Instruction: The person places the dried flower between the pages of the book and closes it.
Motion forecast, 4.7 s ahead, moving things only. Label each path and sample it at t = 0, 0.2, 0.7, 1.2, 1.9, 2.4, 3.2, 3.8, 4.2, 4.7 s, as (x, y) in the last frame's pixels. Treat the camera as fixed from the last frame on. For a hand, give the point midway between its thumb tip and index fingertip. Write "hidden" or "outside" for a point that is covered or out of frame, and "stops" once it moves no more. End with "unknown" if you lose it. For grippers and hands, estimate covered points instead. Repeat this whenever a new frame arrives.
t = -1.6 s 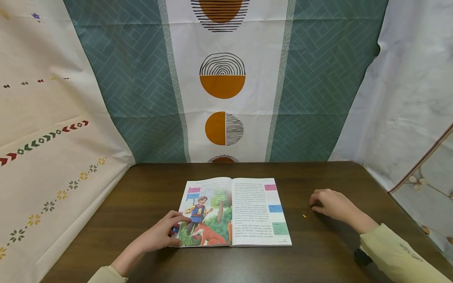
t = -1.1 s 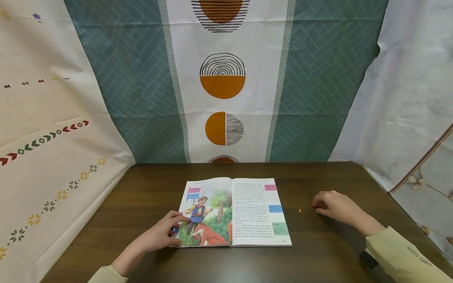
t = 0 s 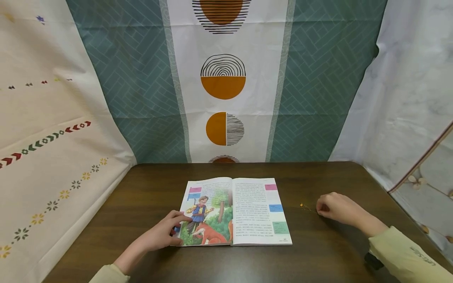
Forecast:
small yellow dried flower: (303, 206) (303, 206) (304, 210) (303, 207) (290, 202) (273, 192) (257, 188) (247, 190) stops
right hand: (318, 213) (319, 215) (320, 215) (318, 212) (306, 200) (289, 191) (268, 189) (261, 189) (258, 191) (257, 192)

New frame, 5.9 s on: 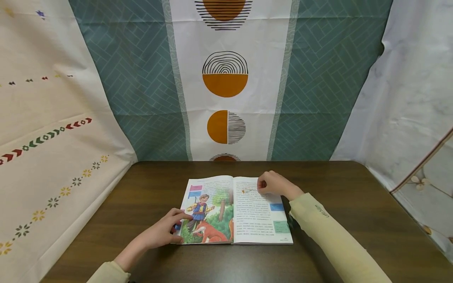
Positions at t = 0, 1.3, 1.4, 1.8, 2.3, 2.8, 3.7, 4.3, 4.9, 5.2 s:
left hand: (187, 231) (187, 232) (187, 232) (187, 232) (187, 232) (186, 232) (181, 222) (180, 218) stops
right hand: (257, 192) (264, 197) (265, 197) (275, 205) (282, 225) (284, 229) stops

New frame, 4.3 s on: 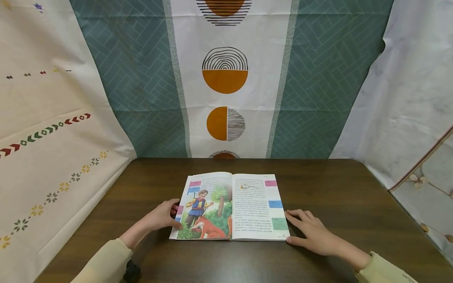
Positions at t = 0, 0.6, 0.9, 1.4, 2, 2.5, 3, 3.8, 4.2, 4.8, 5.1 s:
illustrated paperback book: (233, 207) (232, 207) (233, 206) (233, 206) (232, 206) (234, 205) (236, 205) (242, 205) (248, 206) (250, 206) (252, 205)
left hand: (179, 215) (179, 214) (180, 213) (180, 208) (185, 193) (194, 184) (208, 179) (222, 182) (230, 178) (238, 176) (246, 176)

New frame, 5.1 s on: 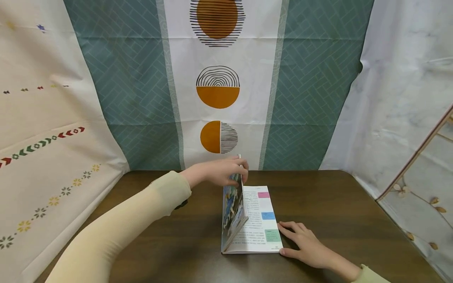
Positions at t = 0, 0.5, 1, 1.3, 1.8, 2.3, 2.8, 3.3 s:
left hand: (239, 186) (257, 191) (266, 197) (270, 201) (271, 208) (271, 214) stops

